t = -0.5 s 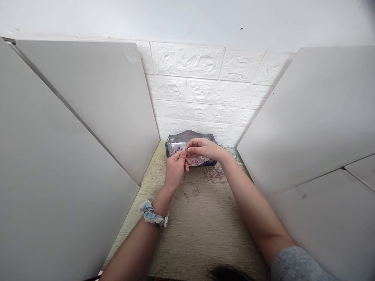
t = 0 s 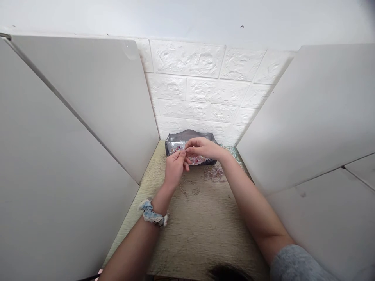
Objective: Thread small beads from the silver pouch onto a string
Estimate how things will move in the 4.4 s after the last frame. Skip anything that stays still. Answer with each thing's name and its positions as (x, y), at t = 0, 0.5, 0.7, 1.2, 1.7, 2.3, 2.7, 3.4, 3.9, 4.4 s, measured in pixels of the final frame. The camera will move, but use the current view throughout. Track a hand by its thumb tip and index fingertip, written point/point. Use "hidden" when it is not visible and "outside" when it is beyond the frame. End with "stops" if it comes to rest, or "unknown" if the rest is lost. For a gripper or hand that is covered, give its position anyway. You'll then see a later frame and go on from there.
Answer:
left hand: (186, 150)/(189, 159) (186, 150)/(187, 156) (187, 151)/(190, 150) (190, 152)/(193, 151) (189, 152)/(192, 154) (186, 150)/(189, 151) (190, 152)/(192, 154) (192, 153)/(193, 156) (190, 152)/(191, 156) (191, 153)/(191, 159)
right hand: (188, 151)/(186, 152) (188, 152)/(185, 156) (190, 149)/(186, 151) (192, 149)/(188, 151) (191, 152)/(187, 155) (190, 150)/(189, 153) (190, 143)/(194, 151) (193, 157)/(192, 153) (194, 156)/(190, 154) (196, 154)/(191, 156)

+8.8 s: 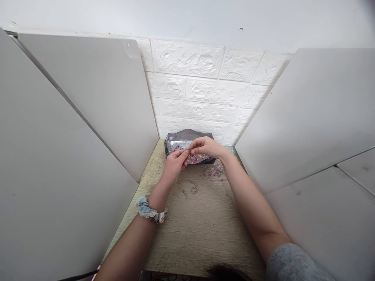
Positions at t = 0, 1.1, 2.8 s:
thin string with small beads: (185, 184) (186, 185) (191, 178)
right hand: (192, 154)/(189, 151) (187, 149)/(188, 153) (218, 134)/(216, 143)

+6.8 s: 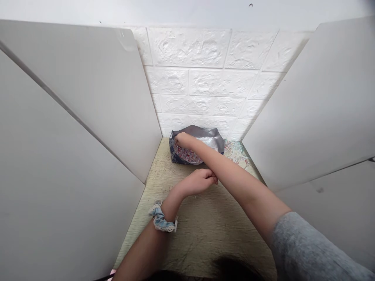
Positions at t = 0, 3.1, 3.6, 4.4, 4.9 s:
left hand: (216, 179)/(217, 186) (216, 172)/(214, 179) stops
right hand: (179, 144)/(177, 146) (175, 145)/(176, 147) (179, 149)/(178, 151) (184, 148)/(182, 150) (185, 151)/(181, 152)

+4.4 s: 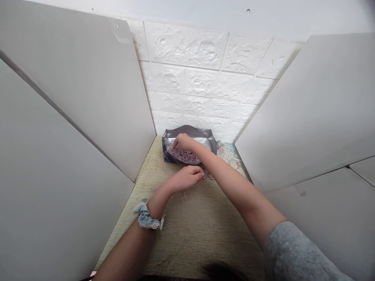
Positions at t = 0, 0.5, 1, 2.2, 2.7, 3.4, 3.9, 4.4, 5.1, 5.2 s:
pinch of small beads: hidden hidden hidden hidden (187, 141) hidden hidden hidden (197, 142) (198, 143)

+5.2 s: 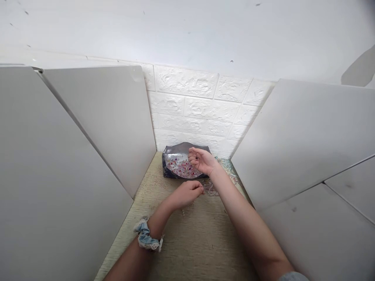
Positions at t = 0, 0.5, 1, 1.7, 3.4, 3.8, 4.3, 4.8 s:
thin string with small beads: (183, 210) (184, 199) stops
pinch of small beads: (197, 159) (193, 165) (195, 170) (195, 171) hidden hidden hidden (188, 170)
left hand: (204, 189)/(203, 195) (188, 165)/(187, 170) (185, 164)/(186, 168) (183, 164)/(184, 169) (184, 164)/(184, 171) (181, 162)/(184, 167) (184, 164)/(184, 169) (180, 163)/(180, 167)
right hand: (192, 150)/(192, 150) (189, 156)/(189, 158) (187, 163)/(185, 162) (185, 164)/(183, 163) (184, 166)/(188, 167) (182, 166)/(185, 167) (184, 160)/(185, 163) (184, 161)/(186, 161)

